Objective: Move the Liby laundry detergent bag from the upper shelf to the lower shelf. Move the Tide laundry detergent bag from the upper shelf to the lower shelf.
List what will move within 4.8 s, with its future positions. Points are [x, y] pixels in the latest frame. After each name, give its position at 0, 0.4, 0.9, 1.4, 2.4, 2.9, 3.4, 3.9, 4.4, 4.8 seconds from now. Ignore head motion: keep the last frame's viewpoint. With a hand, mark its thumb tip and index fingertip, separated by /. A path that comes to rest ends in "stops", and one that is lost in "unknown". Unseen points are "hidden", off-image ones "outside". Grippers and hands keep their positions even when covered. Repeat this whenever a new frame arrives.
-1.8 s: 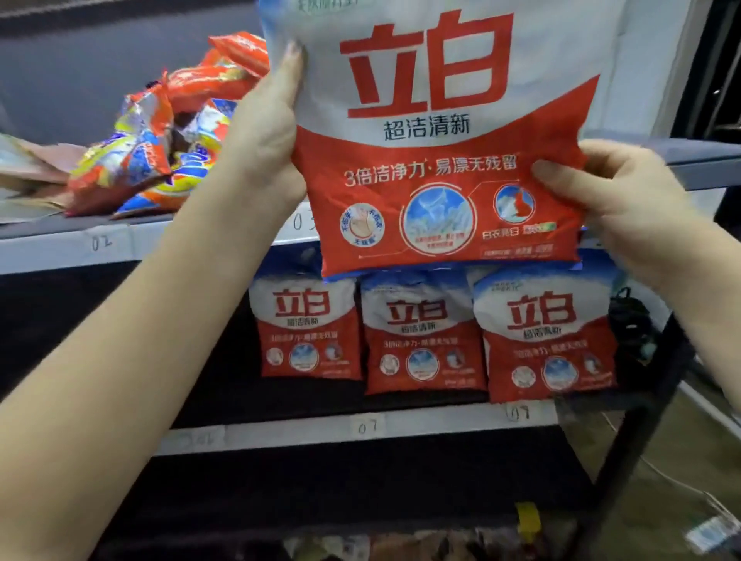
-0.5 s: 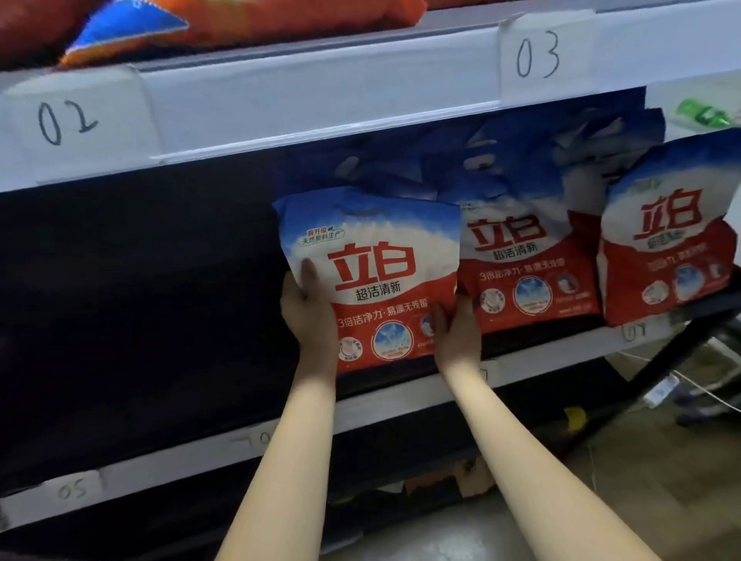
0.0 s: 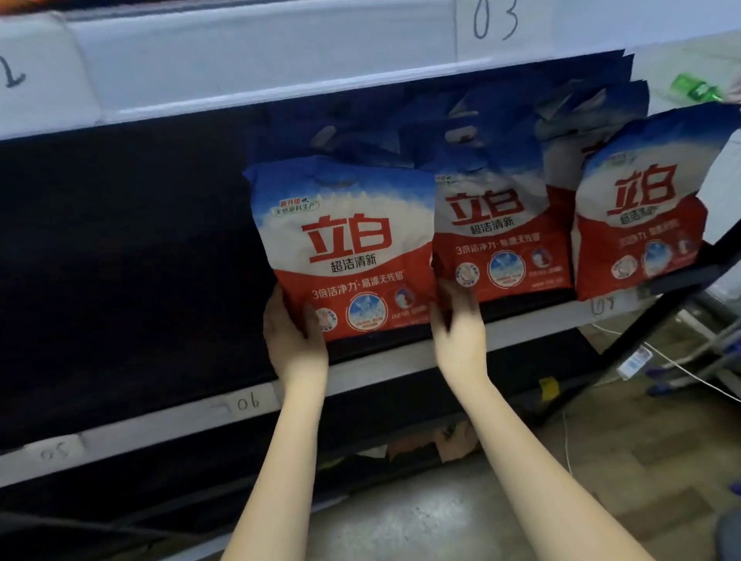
red, white and blue Liby detergent bag: [347, 249] [355, 262] stops
orange Tide detergent bag: outside outside outside outside outside outside outside [567, 139] [123, 400] [154, 255]
left hand: [306, 300]/[279, 284] [420, 399]/[413, 372] [654, 124]/[611, 64] outside outside outside outside outside [33, 332]/[66, 338] [92, 220]/[115, 228]
right hand: [432, 301]/[437, 281] [466, 384]/[456, 351] outside outside outside outside outside [608, 262]/[538, 222] [207, 413]/[205, 388] [188, 259]/[211, 252]

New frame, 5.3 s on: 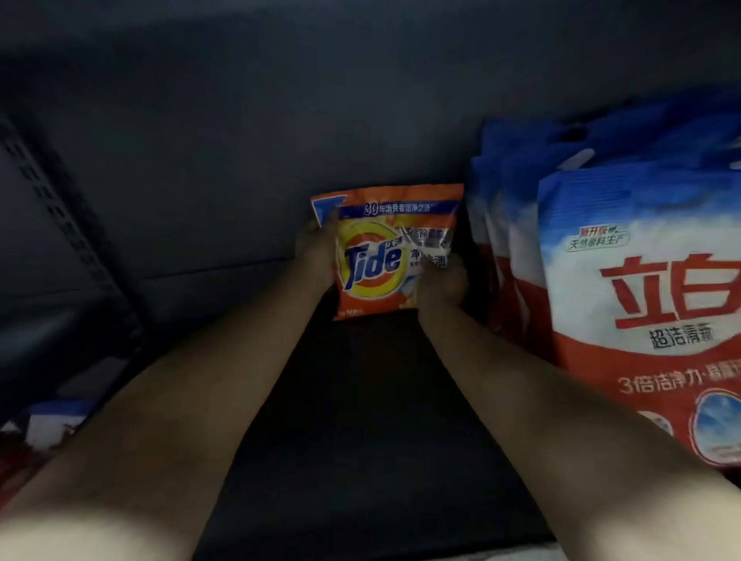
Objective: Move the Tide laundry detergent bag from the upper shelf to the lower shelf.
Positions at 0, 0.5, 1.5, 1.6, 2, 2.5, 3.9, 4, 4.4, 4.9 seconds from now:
orange Tide detergent bag: [388, 249] [395, 243] [404, 237] stops
orange Tide detergent bag: hidden hidden hidden hidden hidden outside hidden outside [387, 345] [404, 258]
left hand: [342, 204]/[348, 218] [341, 223]/[342, 231] unknown

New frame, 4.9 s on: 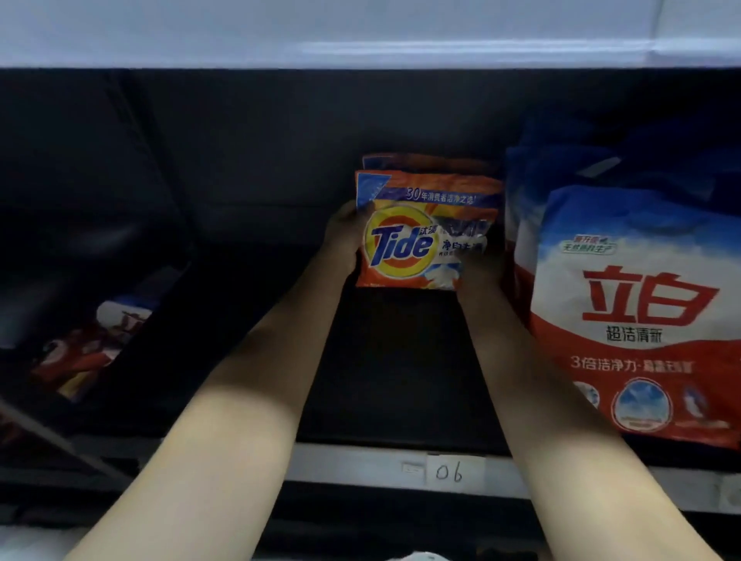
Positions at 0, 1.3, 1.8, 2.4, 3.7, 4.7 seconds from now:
orange Tide detergent bag: [426, 229] [429, 196] stops
left hand: [377, 205]/[378, 209] [500, 523]/[510, 458] unknown
right hand: [461, 245]/[467, 242] outside/[612, 503] unknown

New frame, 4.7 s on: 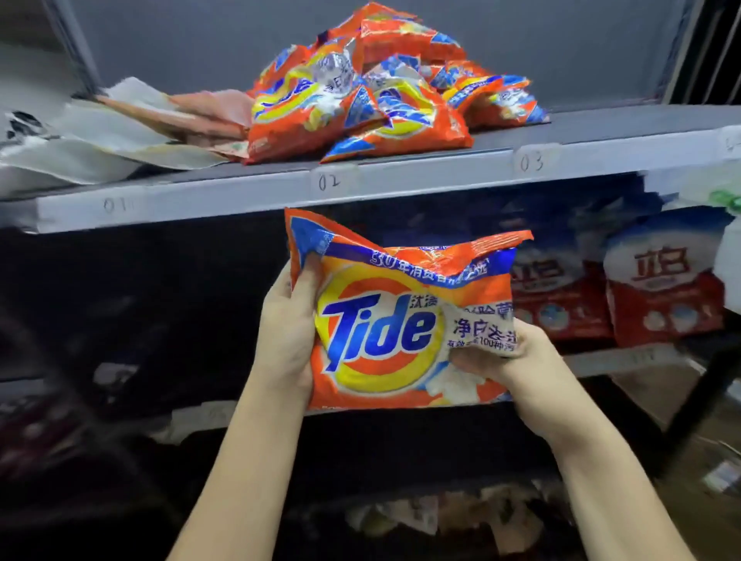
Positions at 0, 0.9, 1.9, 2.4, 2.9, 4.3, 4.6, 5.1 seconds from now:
orange Tide detergent bag: [405, 318] [308, 315] [322, 296] stops
orange Tide detergent bag: [399, 119] [399, 119] [399, 119] [399, 119] [399, 119] [399, 119] [411, 122] [530, 114]
left hand: [321, 251]/[340, 256] [272, 268]/[273, 272] [305, 255]/[304, 254] [303, 255]/[306, 255] [290, 319]/[294, 311] [392, 94]/[378, 115] [393, 87]/[383, 101] [454, 73]/[447, 97]
right hand: [444, 356]/[437, 325] [329, 326]/[327, 316] [348, 297]/[353, 292] [352, 298]/[361, 298] [341, 340]/[351, 326] [417, 96]/[436, 111] [417, 100]/[426, 109] [587, 79]/[587, 79]

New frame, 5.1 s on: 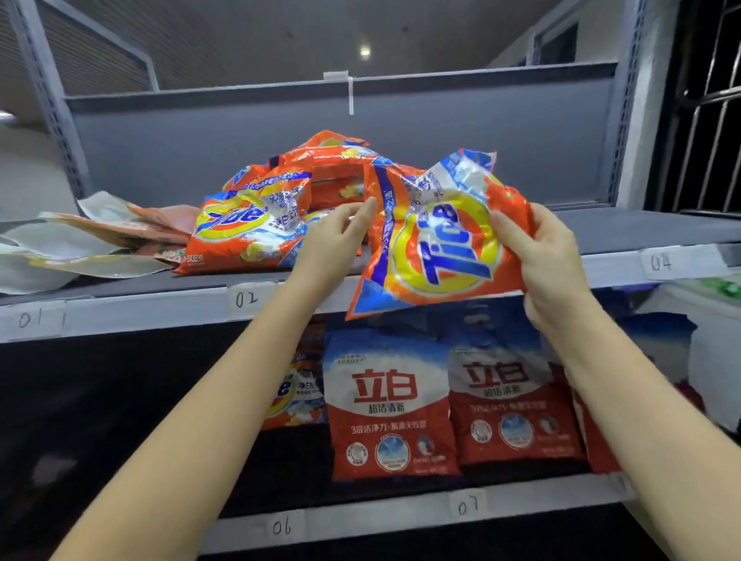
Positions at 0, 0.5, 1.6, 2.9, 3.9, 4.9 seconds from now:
orange Tide detergent bag: [440, 237] [363, 460] [192, 486] [273, 396] [187, 420] [187, 420]
left hand: [371, 197]/[374, 213] [300, 387]/[322, 398] [133, 479]/[176, 468] [248, 365]/[251, 366] [242, 449]/[257, 429] [216, 221]/[215, 217]
right hand: [490, 208]/[491, 208] [445, 475]/[422, 441] [250, 479]/[257, 465] [311, 408]/[320, 404] [262, 464]/[281, 421] [282, 229]/[301, 240]

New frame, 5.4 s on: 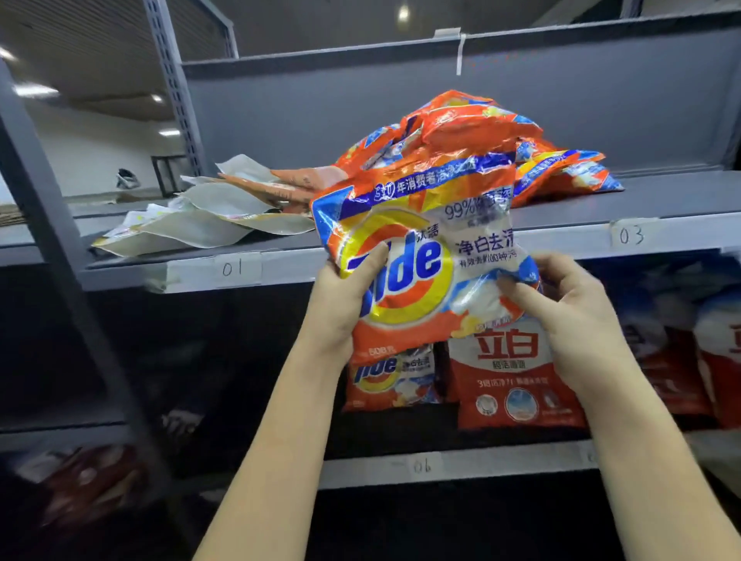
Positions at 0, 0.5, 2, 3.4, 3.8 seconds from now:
orange Tide detergent bag: [419, 254] [384, 438] [389, 384] stops
orange Tide detergent bag: [553, 171] [553, 171] [553, 171] [540, 172] [583, 164]
left hand: [389, 247]/[385, 242] [350, 412]/[345, 410] [405, 431]/[399, 406] [518, 168]/[511, 176] [530, 162]/[508, 190]
right hand: [495, 276]/[498, 265] [427, 453]/[422, 456] [455, 448]/[461, 423] [535, 175]/[533, 170] [593, 161]/[594, 155]

